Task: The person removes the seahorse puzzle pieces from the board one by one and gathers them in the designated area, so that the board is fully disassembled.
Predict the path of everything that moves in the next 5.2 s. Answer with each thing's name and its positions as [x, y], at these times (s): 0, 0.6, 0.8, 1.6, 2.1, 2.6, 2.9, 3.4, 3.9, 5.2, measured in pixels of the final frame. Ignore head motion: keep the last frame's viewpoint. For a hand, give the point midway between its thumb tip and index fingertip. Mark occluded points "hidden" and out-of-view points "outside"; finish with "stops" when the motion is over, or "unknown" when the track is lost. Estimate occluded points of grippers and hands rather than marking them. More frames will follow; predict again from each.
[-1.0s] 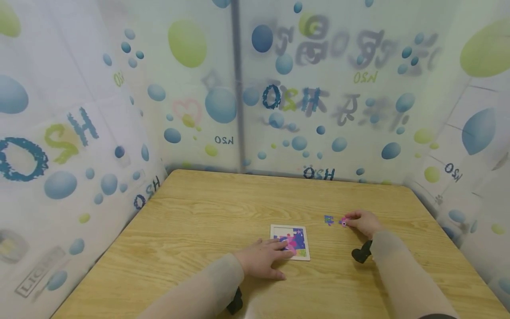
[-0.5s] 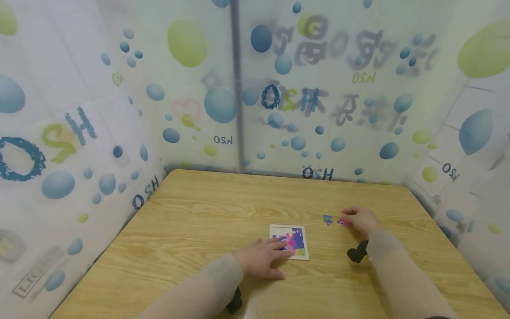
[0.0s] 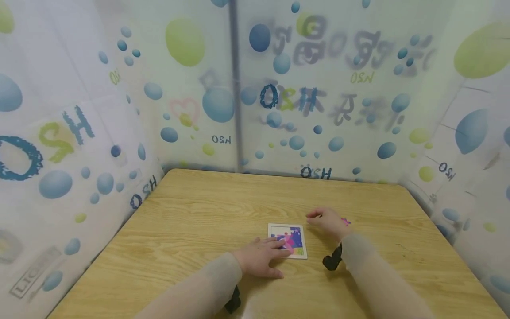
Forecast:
right hand: [302, 219] [287, 234] [287, 234] [288, 235] [288, 235] [288, 235] [288, 235] [288, 235] [288, 235] [289, 231]

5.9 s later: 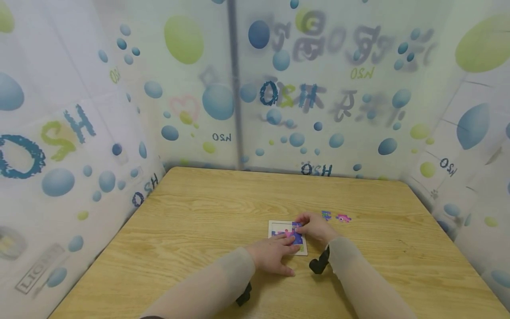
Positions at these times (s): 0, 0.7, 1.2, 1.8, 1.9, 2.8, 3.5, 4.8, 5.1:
dark blue corner puzzle piece: [296, 226] [296, 226] [296, 226] [300, 224] [304, 222] [341, 216] [361, 217] [362, 221] [362, 221]
right hand: [292, 227] [292, 226] [293, 225] [296, 223] [299, 222] [335, 216] [357, 216] [358, 216] [350, 211]

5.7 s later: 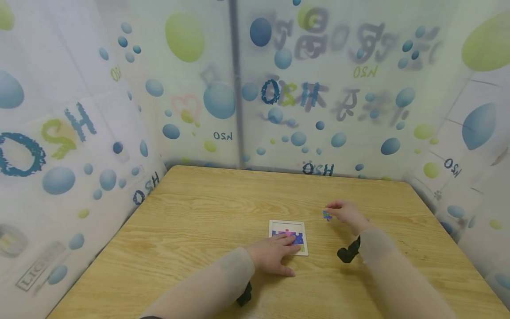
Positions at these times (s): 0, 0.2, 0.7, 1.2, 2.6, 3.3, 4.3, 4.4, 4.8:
right hand: [322, 210] [312, 211] [290, 221] [284, 227] [283, 228] [283, 228] [270, 233] stops

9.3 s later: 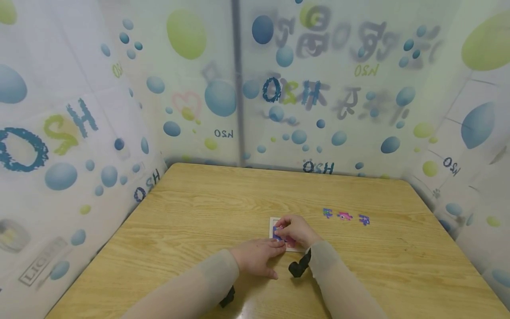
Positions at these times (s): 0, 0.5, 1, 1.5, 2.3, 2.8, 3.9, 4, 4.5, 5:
blue puzzle piece with pale fin: [277, 232] [277, 232] [276, 231] [280, 226] [309, 225] [331, 227] [333, 232] stops
right hand: [271, 231] [272, 230] [272, 229] [275, 224] [304, 222] [325, 225] [328, 229] [327, 227] [296, 224] [282, 229]

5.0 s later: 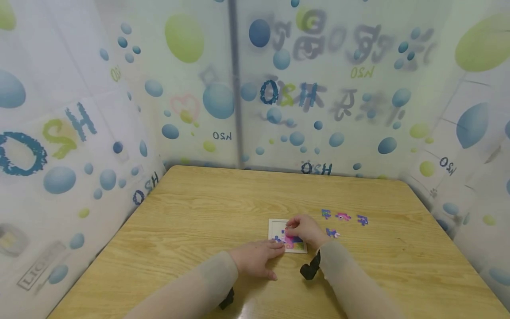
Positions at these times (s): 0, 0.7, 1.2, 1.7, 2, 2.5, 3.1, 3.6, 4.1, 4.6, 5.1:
pink seahorse body puzzle piece: [287, 234] [287, 234] [287, 234] [287, 234] [287, 234] [287, 233] [288, 232] [288, 231] [288, 231] [289, 229] [295, 225]
left hand: [277, 263] [281, 261] [288, 262] [289, 263] unknown
right hand: [281, 230] [281, 232] [281, 232] [282, 233] [282, 233] [281, 232] [283, 231] [282, 230] [282, 230] [283, 228] [289, 222]

